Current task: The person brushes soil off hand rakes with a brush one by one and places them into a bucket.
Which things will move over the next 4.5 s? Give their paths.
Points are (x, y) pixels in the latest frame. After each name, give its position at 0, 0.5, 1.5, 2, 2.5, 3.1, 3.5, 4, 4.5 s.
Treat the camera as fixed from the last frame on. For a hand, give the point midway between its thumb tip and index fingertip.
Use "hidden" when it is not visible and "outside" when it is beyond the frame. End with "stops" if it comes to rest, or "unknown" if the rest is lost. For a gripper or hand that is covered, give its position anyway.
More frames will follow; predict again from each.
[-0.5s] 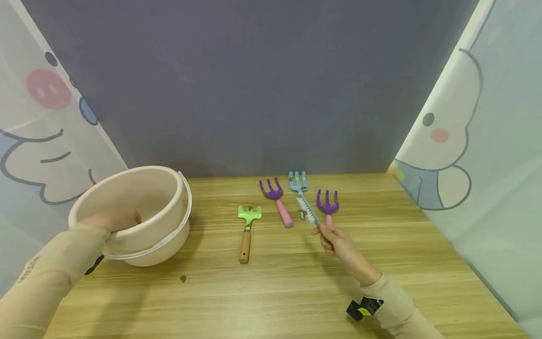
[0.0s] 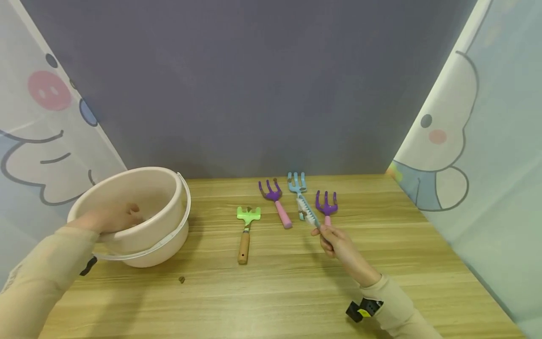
left hand: (134, 217) (137, 193) (201, 224) (226, 236) (238, 249) (243, 252) (240, 250) (239, 248) (237, 245)

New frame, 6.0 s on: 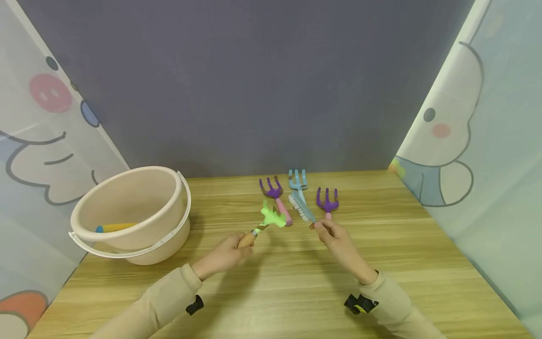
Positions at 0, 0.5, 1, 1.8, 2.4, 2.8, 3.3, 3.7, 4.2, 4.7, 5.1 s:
green hand rake with wooden handle: (257, 231) (261, 235) (262, 238) (263, 237) (262, 235) (260, 238) (262, 240) (264, 243) (264, 248) (261, 246) (260, 243)
blue scrub brush with white bristles: (310, 216) (301, 224) (295, 230) (295, 225) (295, 221) (296, 222) (300, 222) (305, 229) (308, 236) (309, 231) (312, 223)
left hand: (249, 253) (254, 258) (255, 261) (256, 260) (257, 258) (255, 259) (255, 261) (256, 265) (255, 271) stops
right hand: (314, 230) (305, 234) (301, 237) (300, 231) (296, 228) (296, 231) (300, 230) (303, 235) (307, 245) (310, 239) (313, 231)

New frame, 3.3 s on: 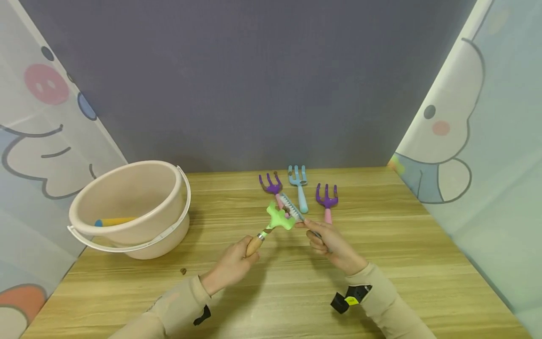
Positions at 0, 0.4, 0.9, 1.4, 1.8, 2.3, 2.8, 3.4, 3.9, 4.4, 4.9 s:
blue scrub brush with white bristles: (301, 218) (306, 225) (309, 232) (310, 227) (313, 219) (307, 224) (298, 231) (285, 236) stops
left hand: (256, 257) (257, 261) (255, 266) (253, 264) (253, 263) (256, 258) (245, 251) (248, 249) (261, 254) (262, 255) (256, 255)
right hand: (301, 226) (304, 231) (308, 241) (311, 235) (314, 227) (306, 235) (298, 242) (286, 244) (288, 241) (291, 242) (284, 245)

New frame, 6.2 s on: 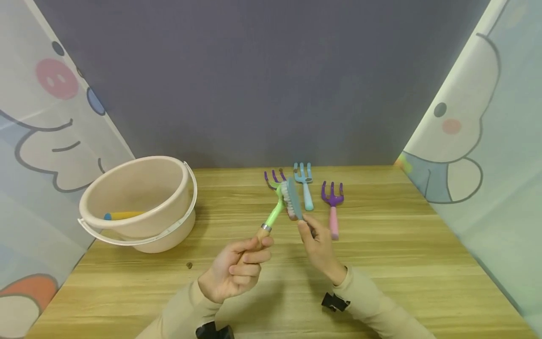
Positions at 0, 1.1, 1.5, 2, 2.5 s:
green hand rake with wooden handle: (267, 227) (263, 228) (260, 233) (241, 225) (234, 220)
blue scrub brush with white bristles: (299, 213) (304, 211) (312, 210) (323, 209) (328, 209)
left hand: (258, 244) (263, 251) (260, 258) (236, 237) (222, 234)
right hand: (296, 222) (305, 222) (314, 221) (326, 220) (331, 221)

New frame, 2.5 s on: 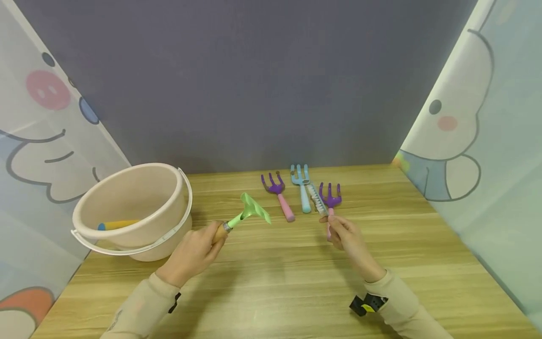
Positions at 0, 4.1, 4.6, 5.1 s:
green hand rake with wooden handle: (229, 226) hidden hidden (155, 207)
blue scrub brush with white bristles: (324, 211) (317, 222) stops
right hand: (327, 223) (320, 233) stops

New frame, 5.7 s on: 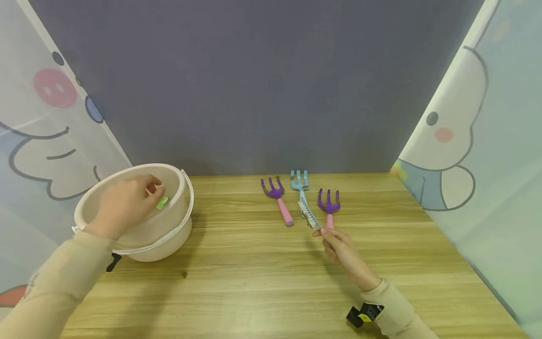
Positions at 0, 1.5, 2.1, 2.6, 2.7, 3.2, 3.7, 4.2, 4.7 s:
blue scrub brush with white bristles: (317, 225) (319, 226) (317, 225) (314, 222) (313, 221) (314, 221) (315, 221) (321, 216) (324, 215)
purple hand rake with pink handle: (279, 201) (279, 201) (279, 201) (275, 201) (275, 200) (274, 198) (271, 197) (271, 195) (268, 189)
left hand: (154, 189) (263, 212) (287, 220) (284, 215) (281, 214) (278, 209) (270, 208) (271, 206) (266, 197)
right hand: (319, 237) (321, 238) (319, 236) (316, 233) (315, 233) (316, 232) (316, 232) (322, 227) (326, 226)

